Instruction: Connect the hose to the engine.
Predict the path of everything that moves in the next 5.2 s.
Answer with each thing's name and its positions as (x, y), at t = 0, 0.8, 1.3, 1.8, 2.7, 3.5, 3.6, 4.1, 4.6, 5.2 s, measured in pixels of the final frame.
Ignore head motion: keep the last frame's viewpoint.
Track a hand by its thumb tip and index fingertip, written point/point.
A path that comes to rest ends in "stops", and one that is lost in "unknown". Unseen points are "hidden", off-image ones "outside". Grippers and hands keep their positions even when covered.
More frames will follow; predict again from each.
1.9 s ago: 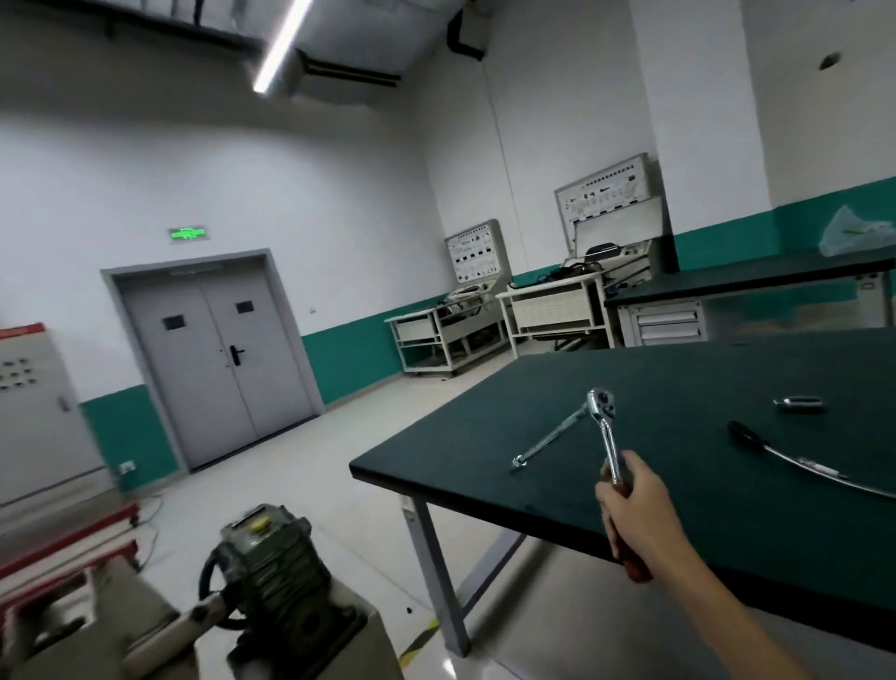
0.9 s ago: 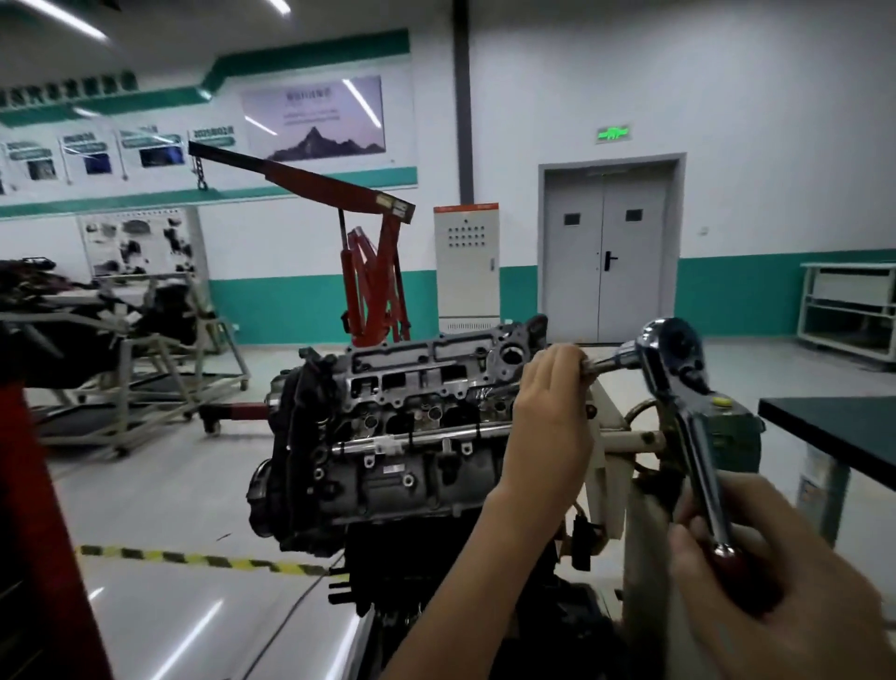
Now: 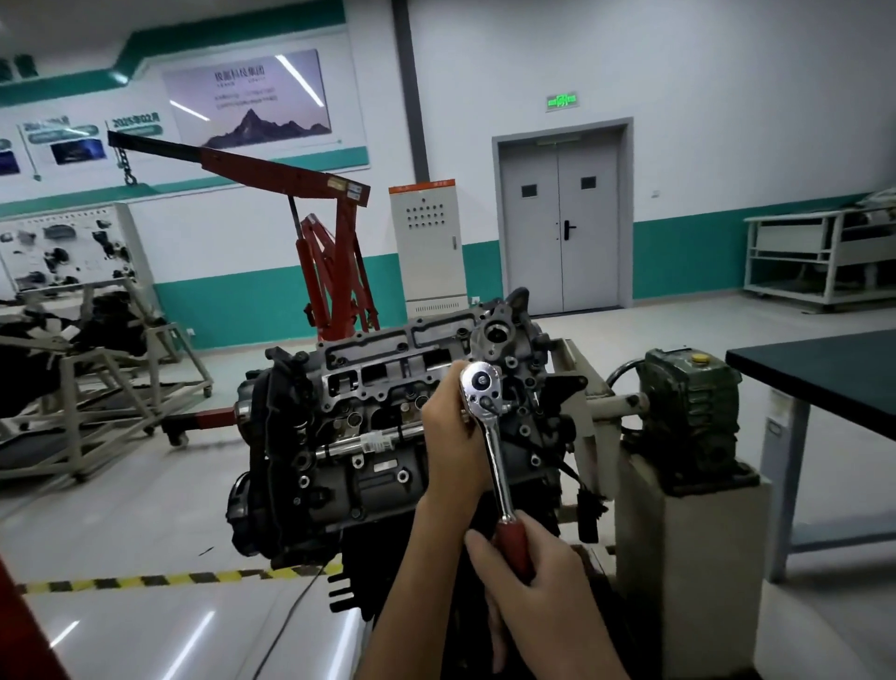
red-handled ratchet wrench with extension: (494, 446) (471, 452) (513, 413) (510, 412) (501, 435) (450, 463) (443, 463) (482, 460) (502, 419) (517, 406)
left hand: (492, 374)/(495, 384) (473, 369)/(471, 391) (477, 373)/(472, 406) (476, 374)/(460, 405) (477, 370)/(465, 411) (471, 368)/(446, 408) (472, 370)/(444, 408) (486, 374)/(477, 407) (467, 378)/(472, 404) (467, 382)/(469, 401)
right hand: (460, 535)/(493, 567) (462, 549)/(482, 569) (567, 473)/(571, 475) (548, 467)/(568, 479) (516, 507)/(539, 525) (418, 546)/(431, 567) (412, 545)/(423, 561) (468, 543)/(484, 561) (550, 478)/(557, 462) (572, 455)/(568, 438)

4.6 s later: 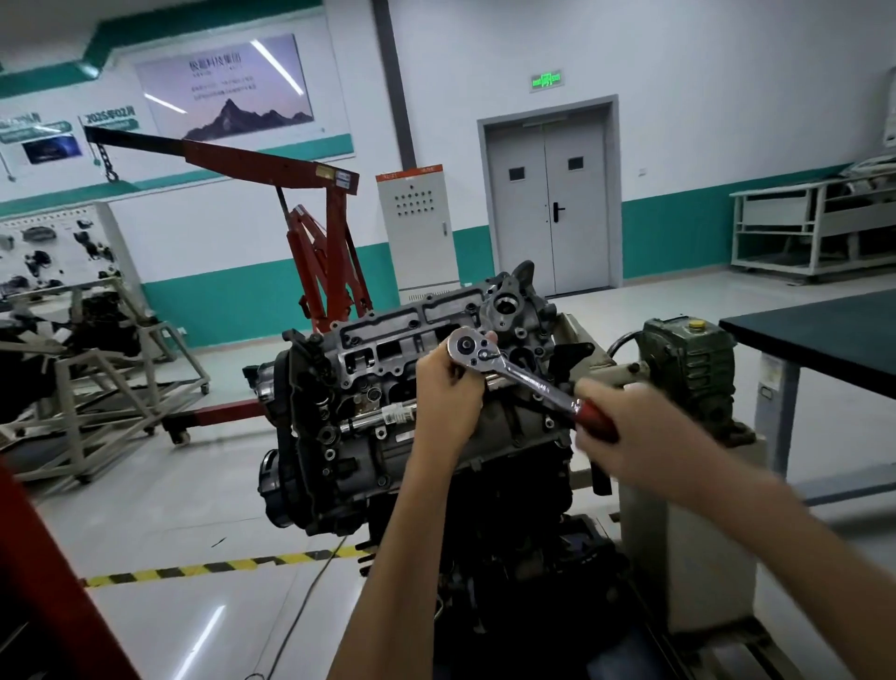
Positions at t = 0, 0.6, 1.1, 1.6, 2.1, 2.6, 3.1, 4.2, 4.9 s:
red-handled ratchet wrench with extension: (525, 380) (538, 368) (520, 402) (477, 415) (505, 410) (525, 377) (521, 394) (471, 419) (488, 418)
left hand: (489, 344)/(498, 366) (489, 349)/(491, 367) (499, 344)/(505, 363) (491, 336)/(486, 370) (495, 335)/(496, 367) (476, 354)/(480, 374) (483, 351)/(483, 376) (488, 344)/(482, 377) (487, 346)/(480, 370)
right hand: (572, 432)/(577, 417) (592, 410)/(588, 393) (539, 472)/(536, 441) (457, 505)/(467, 481) (506, 492)/(513, 462) (584, 430)/(573, 405) (562, 465)/(547, 433) (443, 518)/(454, 490) (454, 518)/(481, 525)

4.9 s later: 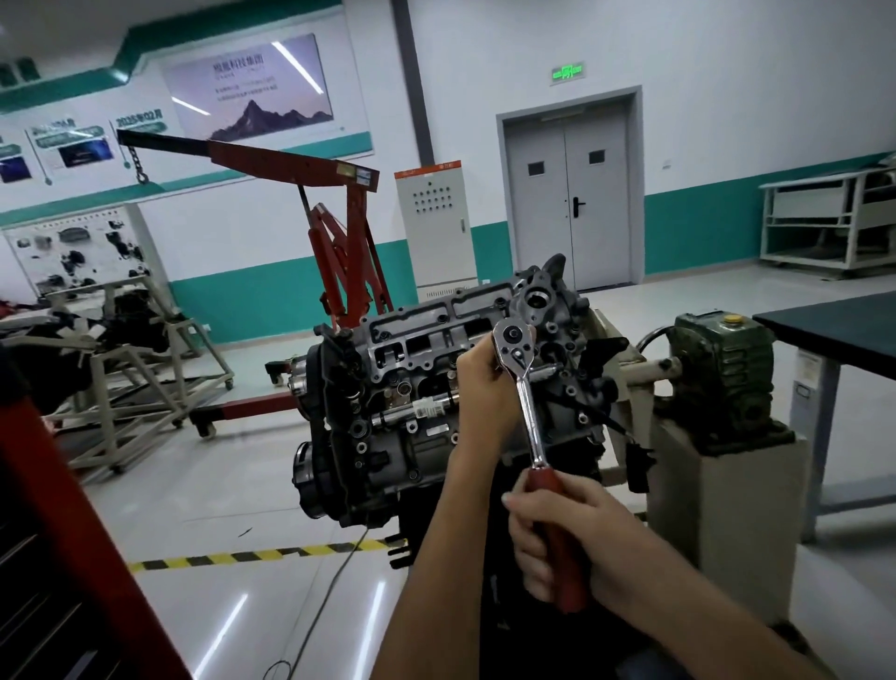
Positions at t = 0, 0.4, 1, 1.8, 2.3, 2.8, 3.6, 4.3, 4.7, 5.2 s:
red-handled ratchet wrench with extension: (529, 411) (554, 399) (573, 382) (539, 411) (579, 368) (542, 407) (575, 373) (571, 369) (521, 412) (536, 411)
left hand: (523, 338)/(518, 362) (522, 344)/(528, 364) (523, 344)/(529, 364) (519, 346)/(521, 366) (524, 341)/(521, 369) (521, 347)/(523, 363) (523, 345)/(533, 363) (524, 347)/(529, 364) (537, 331)/(528, 365) (533, 338)/(539, 358)
right hand: (501, 510)/(527, 519) (557, 494)/(584, 496) (596, 458)/(621, 460) (516, 516)/(547, 522) (627, 428)/(645, 433) (532, 511)/(559, 519) (616, 445)/(643, 451) (605, 414)/(626, 428) (492, 490)/(511, 513) (517, 489)/(541, 508)

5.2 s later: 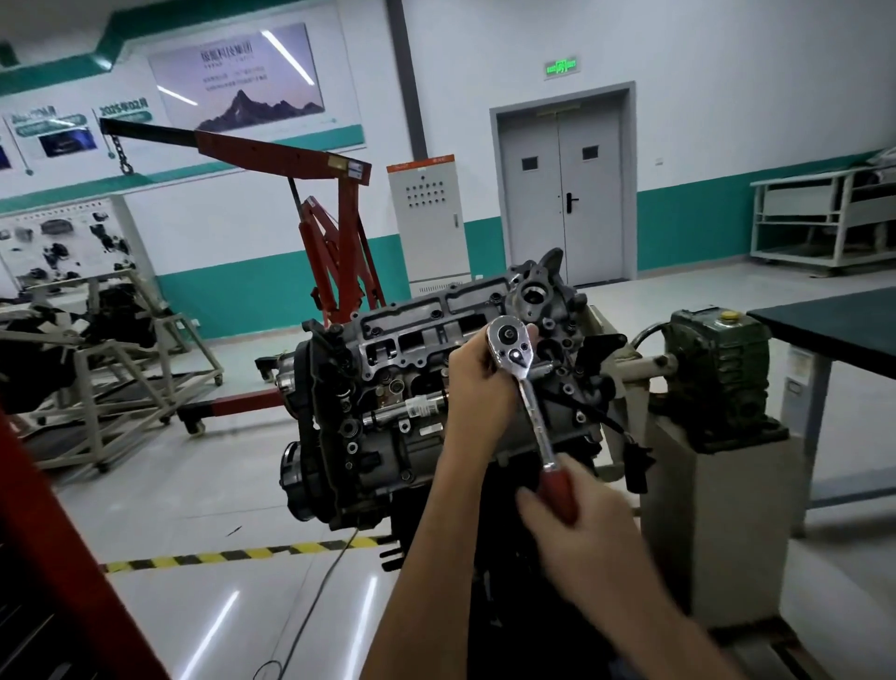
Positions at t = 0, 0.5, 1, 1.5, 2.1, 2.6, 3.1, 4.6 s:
red-handled ratchet wrench with extension: (533, 411) (574, 372) (565, 395) (508, 414) (513, 411) (543, 408) (568, 375) (525, 412)
left hand: (530, 335)/(536, 355) (522, 342)/(536, 354) (535, 331)/(544, 356) (530, 326)/(514, 360) (529, 324)/(517, 361) (531, 331)/(529, 357) (522, 337)/(531, 357) (530, 330)/(524, 358)
right hand: (513, 493)/(538, 512) (619, 424)/(631, 422) (586, 465)/(588, 458) (479, 498)/(488, 489) (491, 495)/(496, 475) (540, 488)/(551, 465) (618, 437)/(616, 420) (507, 508)/(519, 488)

